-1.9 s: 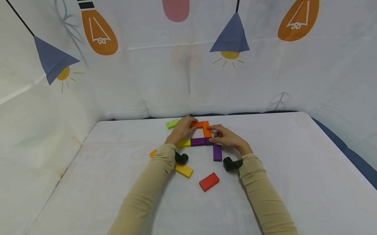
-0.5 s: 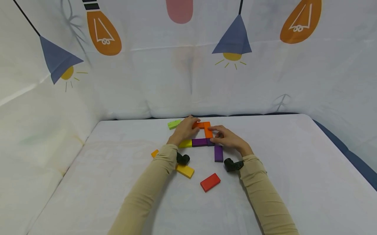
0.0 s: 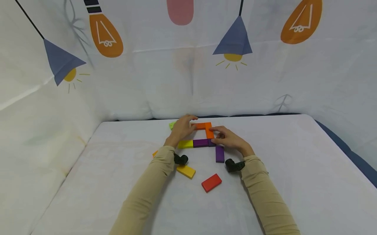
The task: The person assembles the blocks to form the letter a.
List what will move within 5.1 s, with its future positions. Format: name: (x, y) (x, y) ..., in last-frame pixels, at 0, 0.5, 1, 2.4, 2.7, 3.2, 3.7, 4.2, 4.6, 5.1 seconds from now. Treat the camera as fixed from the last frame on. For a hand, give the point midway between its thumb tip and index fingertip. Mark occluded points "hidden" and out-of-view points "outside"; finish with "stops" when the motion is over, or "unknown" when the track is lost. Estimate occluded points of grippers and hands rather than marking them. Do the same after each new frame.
lime green block: (173, 125) (179, 125) (177, 125) (177, 125) (177, 125) (178, 126) (179, 126) (181, 127) stops
left hand: (198, 123) (186, 121) (181, 122) (178, 125) (178, 125) (180, 124) (181, 125) (182, 127) stops

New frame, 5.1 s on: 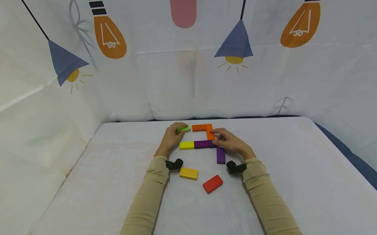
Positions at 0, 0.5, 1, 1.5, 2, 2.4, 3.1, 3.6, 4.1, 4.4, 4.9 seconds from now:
left hand: (186, 129) (187, 130) (187, 131) (188, 130) (188, 130) (187, 128) (183, 125) (183, 123) (189, 127) (179, 138) (166, 150)
right hand: (212, 138) (212, 138) (212, 137) (213, 137) (213, 137) (212, 136) (213, 136) (216, 135) (220, 143) (222, 151) (223, 156)

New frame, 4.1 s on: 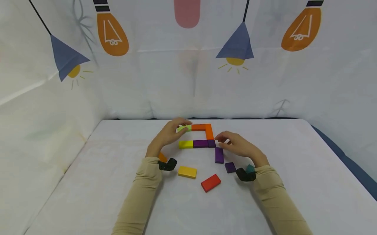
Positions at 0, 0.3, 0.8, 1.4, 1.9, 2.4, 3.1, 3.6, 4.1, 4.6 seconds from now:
light orange block: (163, 157) (163, 157) (163, 157) (163, 157) (154, 156) (157, 157) (159, 158) (157, 158) (158, 156) (160, 155)
left hand: (189, 127) (178, 137) (165, 149) (160, 156) (161, 162) (163, 163) (162, 163) (163, 162) (165, 159) (170, 156)
right hand: (219, 144) (221, 151) (222, 156) (223, 158) (221, 159) (220, 160) (221, 159) stops

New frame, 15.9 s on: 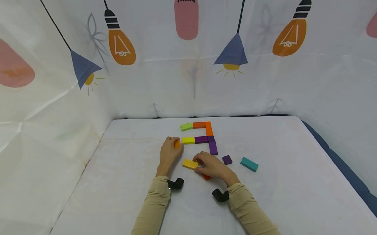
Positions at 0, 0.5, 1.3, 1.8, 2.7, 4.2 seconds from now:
left hand: (181, 142) (181, 144) (182, 142) (196, 154) (198, 168) (197, 166)
right hand: (195, 169) (194, 169) (195, 167) (200, 169) (211, 176) (209, 174)

